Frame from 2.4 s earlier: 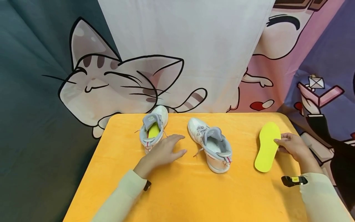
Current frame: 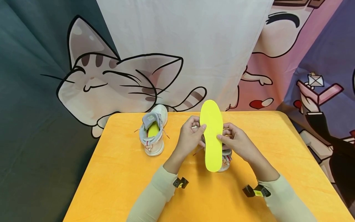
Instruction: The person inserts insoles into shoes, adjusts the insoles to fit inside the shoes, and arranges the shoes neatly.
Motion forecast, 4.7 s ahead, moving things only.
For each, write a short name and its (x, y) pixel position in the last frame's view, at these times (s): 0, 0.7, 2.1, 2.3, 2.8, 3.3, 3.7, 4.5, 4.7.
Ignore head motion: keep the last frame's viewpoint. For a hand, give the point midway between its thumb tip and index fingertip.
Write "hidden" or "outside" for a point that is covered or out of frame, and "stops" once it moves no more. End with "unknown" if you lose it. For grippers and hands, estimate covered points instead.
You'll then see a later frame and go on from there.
yellow insole: (212, 136) (213, 140) (214, 124) (217, 123) (223, 122) (226, 126) (228, 132) (230, 138) (230, 135)
white and peach sneaker: (224, 151) (224, 151) (224, 151) (224, 151) (224, 151) (215, 146) (218, 148) (222, 147) (225, 145)
left hand: (206, 124) (199, 114) (196, 118) (194, 115) (203, 119) (204, 123) (210, 126) (212, 129) (211, 130)
right hand: (217, 133) (217, 138) (216, 126) (221, 125) (229, 125) (231, 129) (233, 133) (236, 138) (240, 135)

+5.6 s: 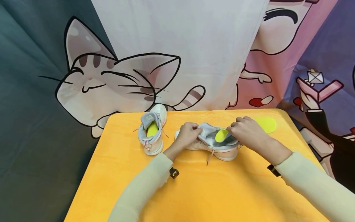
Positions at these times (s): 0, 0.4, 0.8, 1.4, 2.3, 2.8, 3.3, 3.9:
yellow insole: (225, 134) (219, 136) (240, 133) (219, 138) (217, 138) (213, 138) (218, 139) (215, 139)
right hand: (235, 133) (227, 134) (214, 135) (223, 141) (226, 142) (218, 143) (224, 142) (221, 143)

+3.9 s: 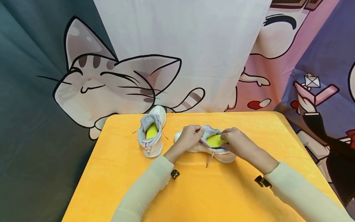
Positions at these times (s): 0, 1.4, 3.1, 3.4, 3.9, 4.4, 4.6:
right hand: (222, 144) (220, 142) (213, 138) unknown

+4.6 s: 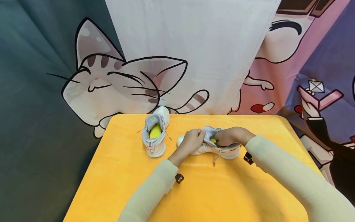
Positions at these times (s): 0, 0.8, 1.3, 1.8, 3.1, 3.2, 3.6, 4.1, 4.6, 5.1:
yellow insole: (214, 141) (222, 143) (222, 143) (222, 144) (196, 140) (194, 140) (189, 137) (189, 134) stops
white and peach sneaker: (211, 144) (213, 144) (211, 143) (212, 144) (194, 138) (193, 137) (189, 135) stops
left hand: (203, 136) (208, 138) (218, 157) (218, 154) (188, 134) (186, 132) (182, 128) (181, 126) (170, 125) (146, 127)
right hand: (219, 146) (221, 127) (221, 132) (222, 134) (203, 142) (201, 141) (195, 139) (196, 136) (200, 133) (198, 132)

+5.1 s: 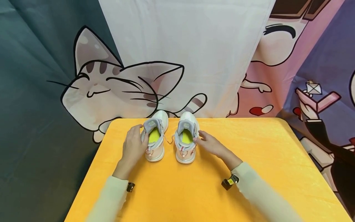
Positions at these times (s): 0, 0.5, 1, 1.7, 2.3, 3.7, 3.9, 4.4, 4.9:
yellow insole: (186, 137) (186, 137) (186, 137) (186, 137) (186, 137) (211, 136) (211, 135) (211, 135) hidden
white and peach sneaker: (187, 138) (187, 138) (187, 137) (187, 137) (187, 138) (210, 137) (210, 137) (210, 137) hidden
white and peach sneaker: (155, 136) (155, 136) (156, 136) (164, 137) (166, 137) (188, 137) (189, 136) (188, 136) hidden
left hand: (144, 130) (143, 135) (145, 137) (153, 136) (156, 137) (181, 136) stops
right hand: (196, 135) (193, 135) (192, 136) (192, 137) (192, 137) (218, 138) stops

